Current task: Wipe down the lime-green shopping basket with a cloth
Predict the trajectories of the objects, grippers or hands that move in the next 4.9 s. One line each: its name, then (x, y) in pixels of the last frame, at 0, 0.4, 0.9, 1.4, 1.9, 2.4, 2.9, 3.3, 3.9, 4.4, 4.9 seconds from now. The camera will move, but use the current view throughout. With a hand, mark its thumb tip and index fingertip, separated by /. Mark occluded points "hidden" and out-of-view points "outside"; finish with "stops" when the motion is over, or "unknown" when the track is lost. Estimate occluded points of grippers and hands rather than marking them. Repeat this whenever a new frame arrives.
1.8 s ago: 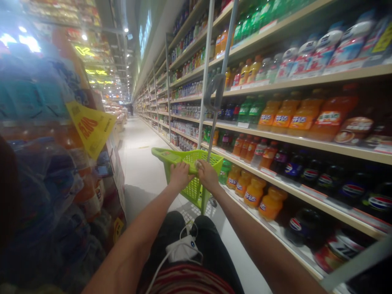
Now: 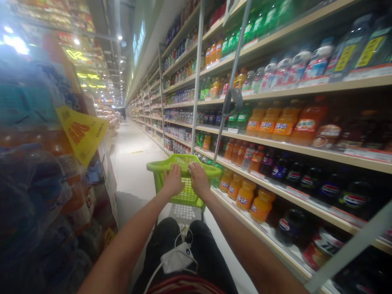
small white cloth: hidden hidden hidden (192, 166) (175, 165) (159, 163) (177, 165) (179, 164) (184, 165) (181, 163) (212, 163)
left hand: (183, 176)/(181, 161) (182, 179)/(180, 161) (180, 175)/(179, 161) (196, 168)/(196, 160) (176, 162)/(174, 155) (161, 160)/(160, 154) (176, 164)/(178, 156) (179, 162)/(180, 155) (182, 163)/(181, 154) (180, 170)/(177, 157) (179, 170)/(178, 159)
right hand: (192, 165)/(188, 159) (199, 165)/(195, 158) (192, 167)/(190, 156) (196, 173)/(196, 158) (198, 174)/(196, 161) (200, 176)/(196, 162) (202, 172)/(200, 161) (204, 173)/(202, 162) (199, 172)/(195, 161) (181, 166)/(180, 158) (215, 159)/(213, 151)

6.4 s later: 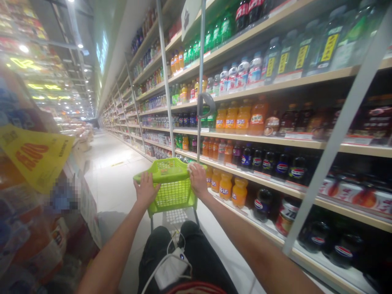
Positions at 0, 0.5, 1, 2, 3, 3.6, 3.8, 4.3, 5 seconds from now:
small white cloth: (192, 167) (182, 168) (177, 166) (169, 169) (191, 165) (189, 165) (184, 168) (173, 169) (188, 163)
left hand: (158, 176)/(152, 168) (163, 179)/(156, 168) (162, 181)/(157, 168) (163, 182)/(160, 168) (170, 181)/(169, 167) (167, 182)/(164, 166) (165, 182)/(162, 167) stops
right hand: (191, 166)/(188, 160) (178, 169)/(178, 160) (177, 165)/(176, 158) (170, 170)/(165, 164) (189, 164)/(187, 158) (188, 165)/(186, 159) (184, 167)/(181, 162) (173, 170)/(170, 165) (187, 159)/(183, 157)

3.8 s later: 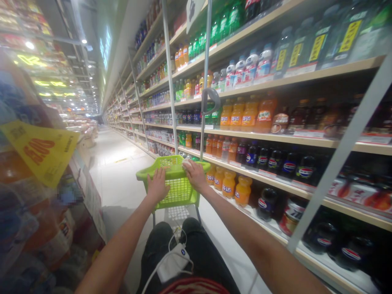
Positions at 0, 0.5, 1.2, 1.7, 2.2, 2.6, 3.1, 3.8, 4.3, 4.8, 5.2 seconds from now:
small white cloth: (186, 165) (175, 166) (191, 160) (179, 163) (176, 165) (183, 165) (190, 164) (193, 164) (189, 164) (193, 162) (198, 158)
left hand: (168, 178)/(165, 163) (164, 177)/(160, 164) (167, 176)/(162, 165) (166, 175)/(164, 166) (177, 179)/(172, 166) (179, 180)/(175, 166) (185, 179)/(182, 166) (186, 179)/(184, 166) (184, 180)/(182, 166) (179, 181)/(176, 169) (183, 183)/(179, 172)
right hand: (186, 164)/(183, 158) (176, 167)/(173, 162) (189, 156)/(186, 154) (180, 163)/(177, 158) (178, 166)/(174, 161) (183, 162)/(180, 158) (192, 162)/(189, 158) (195, 166)/(190, 161) (192, 166)/(187, 162) (194, 164)/(189, 161) (198, 159)/(195, 154)

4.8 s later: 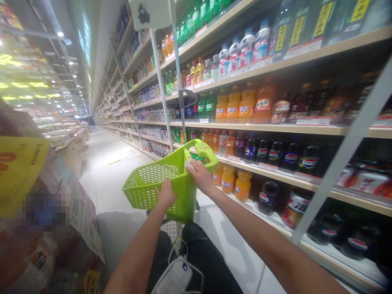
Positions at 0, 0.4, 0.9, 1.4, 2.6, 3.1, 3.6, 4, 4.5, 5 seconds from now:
lime-green shopping basket cart: (165, 184) (164, 185) (164, 186) (164, 186) (169, 187) (167, 185) (167, 180) (165, 181) (165, 177) (165, 176)
small white cloth: (189, 164) (194, 160) (180, 182) (177, 196) (189, 192) (192, 171) (191, 168) (187, 184) (189, 168) (191, 165)
left hand: (175, 187)/(171, 172) (180, 189)/(175, 176) (177, 180)/(177, 175) (177, 189)/(175, 185) unknown
right hand: (191, 166)/(184, 163) (194, 161)/(191, 155) (181, 177)/(180, 169) (179, 196)/(174, 186) (195, 192)/(185, 188) (195, 176)/(189, 171) (194, 174)/(187, 170) (190, 187)/(183, 185) (192, 170)/(185, 167) (193, 170)/(187, 166)

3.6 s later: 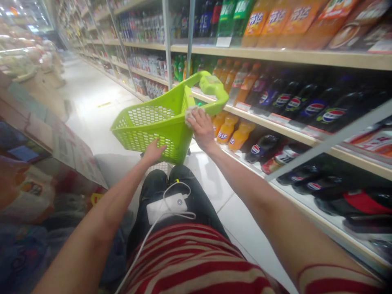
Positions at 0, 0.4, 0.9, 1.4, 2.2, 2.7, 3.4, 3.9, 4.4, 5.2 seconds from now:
small white cloth: (191, 115) (182, 133) (189, 115) (191, 113) (181, 115) (171, 124) (156, 134) (149, 144) (133, 149) (124, 151)
left hand: (165, 142)/(161, 136) (159, 135)/(155, 120) (161, 130)/(160, 116) (161, 128)/(165, 115) (152, 134)/(150, 119) (146, 135)/(143, 121) (134, 143)/(132, 130) (130, 151)/(129, 138) (121, 162)/(118, 149) (127, 152)/(127, 148)
right hand: (193, 122)/(186, 116) (186, 136)/(178, 134) (191, 118)/(184, 114) (193, 118)/(186, 113) (183, 117)/(176, 111) (176, 126)/(168, 122) (159, 135)/(152, 132) (150, 144)/(144, 143) (134, 150)/(129, 148) (128, 151)/(121, 145)

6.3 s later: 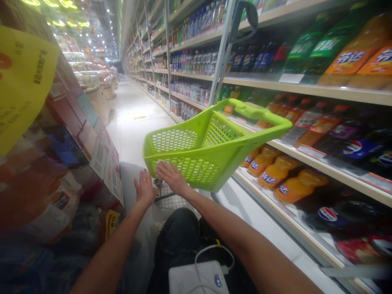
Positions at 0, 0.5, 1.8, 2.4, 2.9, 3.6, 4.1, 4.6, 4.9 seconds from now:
small white cloth: (160, 167) (174, 172) (195, 168) (203, 165) (213, 155) (227, 152) (245, 142) (279, 134) (255, 137)
left hand: (153, 181)/(151, 166) (162, 181)/(163, 165) (184, 175)/(188, 158) (192, 173)/(196, 156) (202, 168)/(206, 151) (214, 165)/(219, 148) (227, 160)/(233, 142) (224, 156)/(228, 138) (225, 157)/(225, 138)
right hand: (165, 170)/(158, 165) (175, 175)/(169, 170) (198, 170)/(190, 163) (207, 168)/(201, 161) (217, 160)/(209, 153) (230, 158)/(222, 150) (249, 147)/(243, 135) (276, 140)/(279, 123) (260, 142)/(255, 128)

